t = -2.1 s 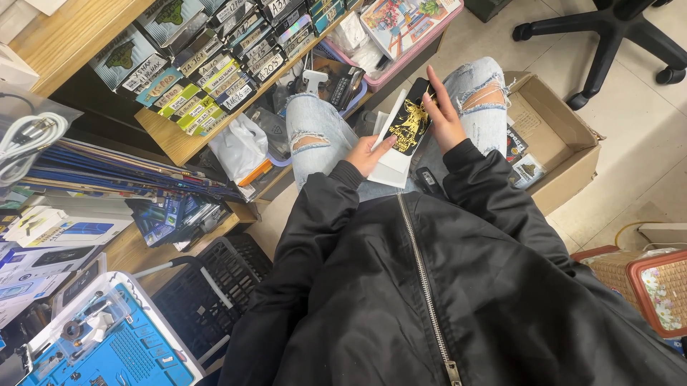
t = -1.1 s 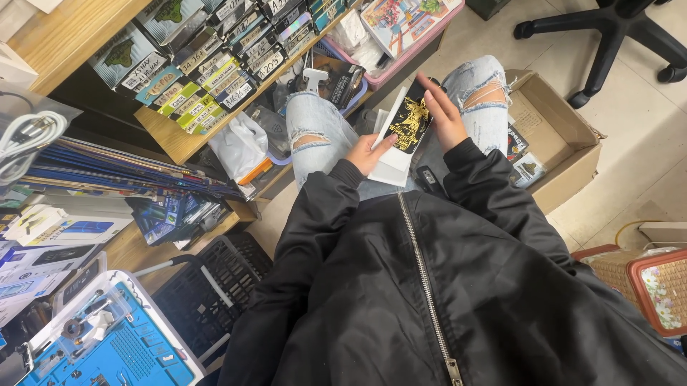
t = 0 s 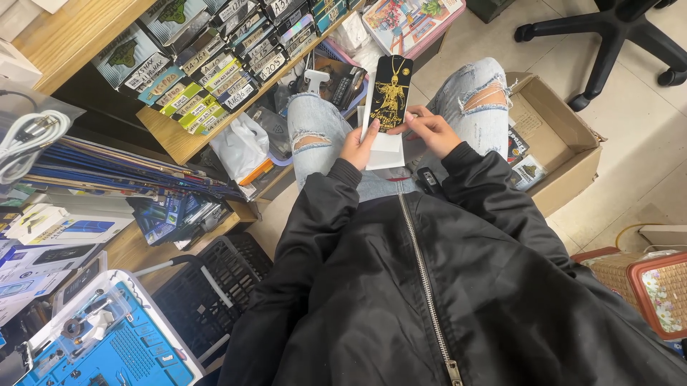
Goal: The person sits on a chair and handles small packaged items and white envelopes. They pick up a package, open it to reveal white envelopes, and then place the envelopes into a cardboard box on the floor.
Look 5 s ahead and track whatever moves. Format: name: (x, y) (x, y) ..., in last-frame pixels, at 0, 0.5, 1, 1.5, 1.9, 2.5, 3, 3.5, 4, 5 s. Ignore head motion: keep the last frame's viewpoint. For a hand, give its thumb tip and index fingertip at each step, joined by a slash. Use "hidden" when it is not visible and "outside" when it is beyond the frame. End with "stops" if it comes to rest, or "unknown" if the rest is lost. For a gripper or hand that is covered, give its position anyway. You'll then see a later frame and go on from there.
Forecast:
black screen protector with gold warrior figure: (391, 93) (409, 110) (398, 100) (398, 99) (412, 114) (400, 100) (414, 115) (391, 94) (390, 93) (410, 107)
white paper envelope: (384, 145) (393, 156) (389, 149) (389, 149) (394, 160) (390, 151) (394, 160) (385, 146) (386, 145) (392, 155)
left hand: (383, 119)/(385, 139) (392, 134)/(389, 152) (386, 127)/(385, 145) (387, 127)/(387, 145) (395, 138)/(399, 147) (387, 128)/(383, 147) (402, 134)/(395, 154) (382, 120)/(385, 140) (383, 121)/(385, 141) (399, 131)/(398, 139)
right hand: (406, 115)/(396, 128) (432, 89)/(425, 71) (398, 121)/(391, 96) (406, 116)/(393, 116) (425, 97)/(430, 69) (397, 123)/(381, 119) (431, 90)/(434, 63) (396, 124)/(382, 107) (411, 109)/(397, 120) (417, 103)/(416, 107)

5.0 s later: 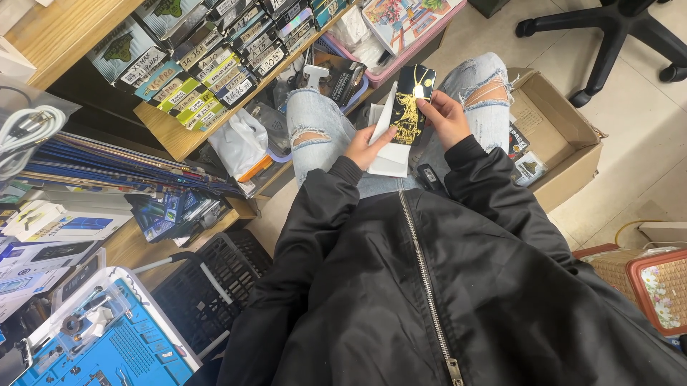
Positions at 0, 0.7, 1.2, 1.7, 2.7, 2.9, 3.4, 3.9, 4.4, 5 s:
black screen protector with gold warrior figure: (411, 104) (439, 83) (439, 76) (416, 94) (404, 96) (414, 88) (409, 90) (408, 89) hidden hidden
white paper envelope: (392, 152) (395, 145) (398, 145) (394, 145) (393, 139) (396, 128) (395, 128) (395, 126) (396, 126) (404, 109)
left hand: (400, 128)/(398, 136) (390, 124)/(392, 132) (394, 127)/(393, 136) (388, 119)/(393, 127) (387, 119)/(391, 121) (398, 129)/(398, 128) (395, 126)/(396, 124) stops
right hand: (417, 100)/(416, 104) (448, 82)/(449, 86) (448, 81)/(450, 75) (417, 99)/(420, 89) (411, 109)/(417, 85) (419, 101)/(427, 78) (416, 105)/(420, 86) (415, 105)/(418, 85) (409, 111)/(410, 92) (406, 111)/(410, 103)

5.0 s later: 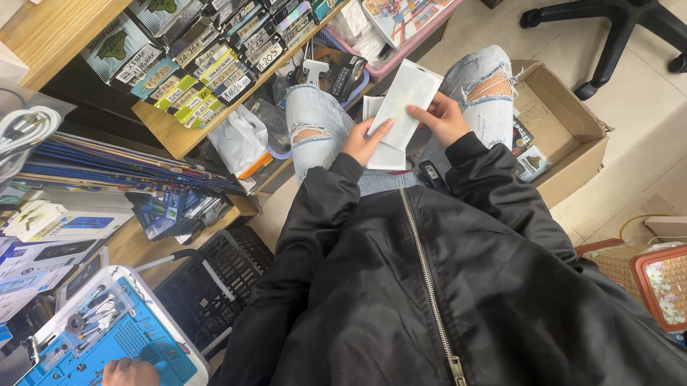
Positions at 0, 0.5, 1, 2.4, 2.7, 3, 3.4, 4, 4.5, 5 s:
white paper envelope: (405, 105) (440, 83) (584, 103) (544, 166) (558, 150) (563, 149) (510, 78) (547, 74) (550, 174) (551, 172)
white paper envelope: (384, 154) (386, 134) stops
right hand: (407, 108)/(411, 99) (425, 100)/(430, 90) (570, 108)/(585, 100) (544, 162)/(552, 166) (559, 149)/(564, 150) (562, 150)/(572, 149) (504, 92)/(518, 67) (541, 87)/(554, 72) (552, 174)/(562, 176) (553, 172)/(561, 175)

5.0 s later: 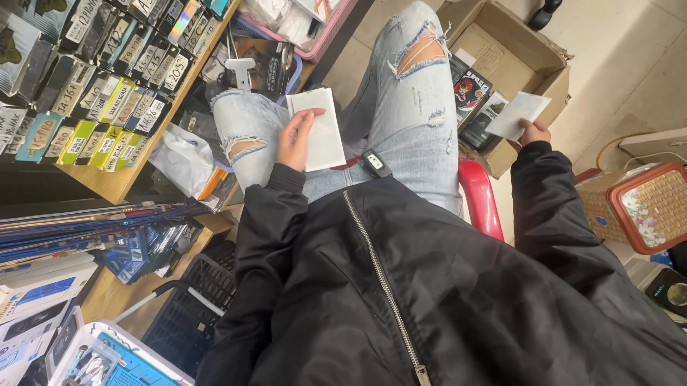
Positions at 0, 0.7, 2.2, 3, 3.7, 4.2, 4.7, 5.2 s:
white paper envelope: (517, 116) (505, 118) (478, 133) stops
black screen protector with gold gorilla logo: hidden hidden hidden (350, 68) (342, 92) (326, 87) (304, 82) (330, 92)
white paper envelope: (317, 130) (320, 129) (330, 125) (333, 123) (333, 148) (327, 140) (316, 134) (327, 147)
stack of white envelopes: (315, 132) (318, 131) (309, 119) (309, 116) (311, 119) (301, 116) (312, 141) (304, 120)
left hand: (312, 114)/(324, 112) (315, 116)/(328, 113) (340, 131)/(332, 116) (330, 126)/(332, 116) (325, 124)/(335, 120) (314, 118)/(324, 113) (300, 109)/(311, 112) (323, 119)/(332, 130)
right hand: (519, 117)/(528, 117) (514, 121)/(522, 125) (338, 83)/(338, 78) (357, 66)/(360, 73) (355, 67)/(349, 71) (341, 81)/(328, 58) (319, 129)/(301, 118) (348, 69)/(335, 44)

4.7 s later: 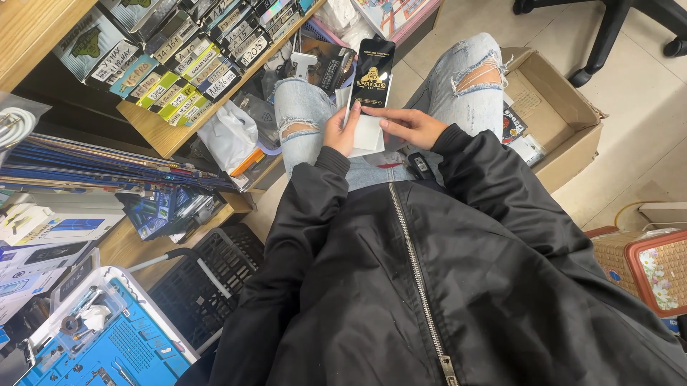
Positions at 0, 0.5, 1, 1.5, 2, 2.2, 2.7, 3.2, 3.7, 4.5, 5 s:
black screen protector with gold gorilla logo: (371, 77) (395, 90) (380, 80) (397, 90) (391, 84) (391, 84) (402, 97) (383, 81) (400, 92) (376, 77) (396, 89)
white paper envelope: (367, 129) (379, 140) (371, 132) (379, 141) (376, 137) (377, 137) (381, 146) (372, 132) (380, 142) (370, 130) (379, 140)
stack of white envelopes: (362, 134) (364, 111) (354, 110) (363, 109) (359, 108) (358, 109) (370, 112) (354, 109) (367, 110) (348, 106) (364, 110)
left hand: (360, 102)/(367, 108) (383, 113)/(387, 126) (365, 108)/(372, 107) (376, 116)/(384, 118) (376, 110)/(382, 119) (377, 110)/(382, 119) (389, 117)/(392, 128) (372, 106)/(378, 111) (378, 117)/(388, 117) (365, 102)/(372, 107) (381, 113)/(385, 125)
right hand: (378, 120)/(362, 109) (418, 72)/(411, 49) (385, 114)/(369, 94) (410, 78)/(396, 62) (387, 107)/(373, 89) (386, 107)/(369, 104) (419, 70)/(420, 46) (378, 121)/(362, 103) (417, 72)/(417, 45) (385, 116)/(372, 109) (415, 73)/(412, 48)

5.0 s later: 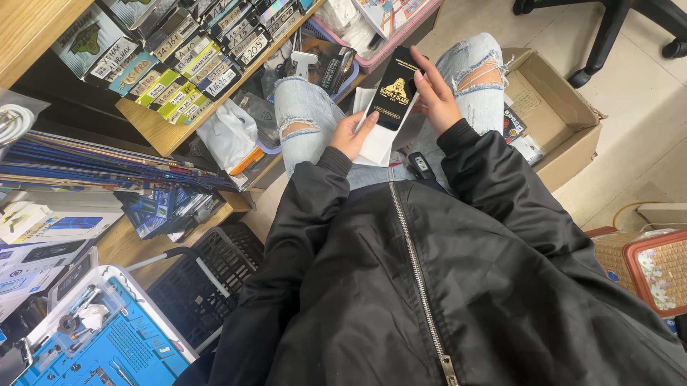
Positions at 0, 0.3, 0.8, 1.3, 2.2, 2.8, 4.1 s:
left hand: (382, 112)/(385, 124) (372, 112)/(380, 114) (370, 110)/(377, 113) (380, 118)/(390, 119) (376, 114)/(381, 124) (371, 111)/(378, 113) (375, 114)/(382, 119)
right hand: (416, 73)/(413, 48) (399, 91)/(396, 61) (392, 102)/(372, 101) (414, 76)/(412, 48) (403, 85)/(382, 92) (394, 98)/(386, 70) (398, 93)/(393, 63)

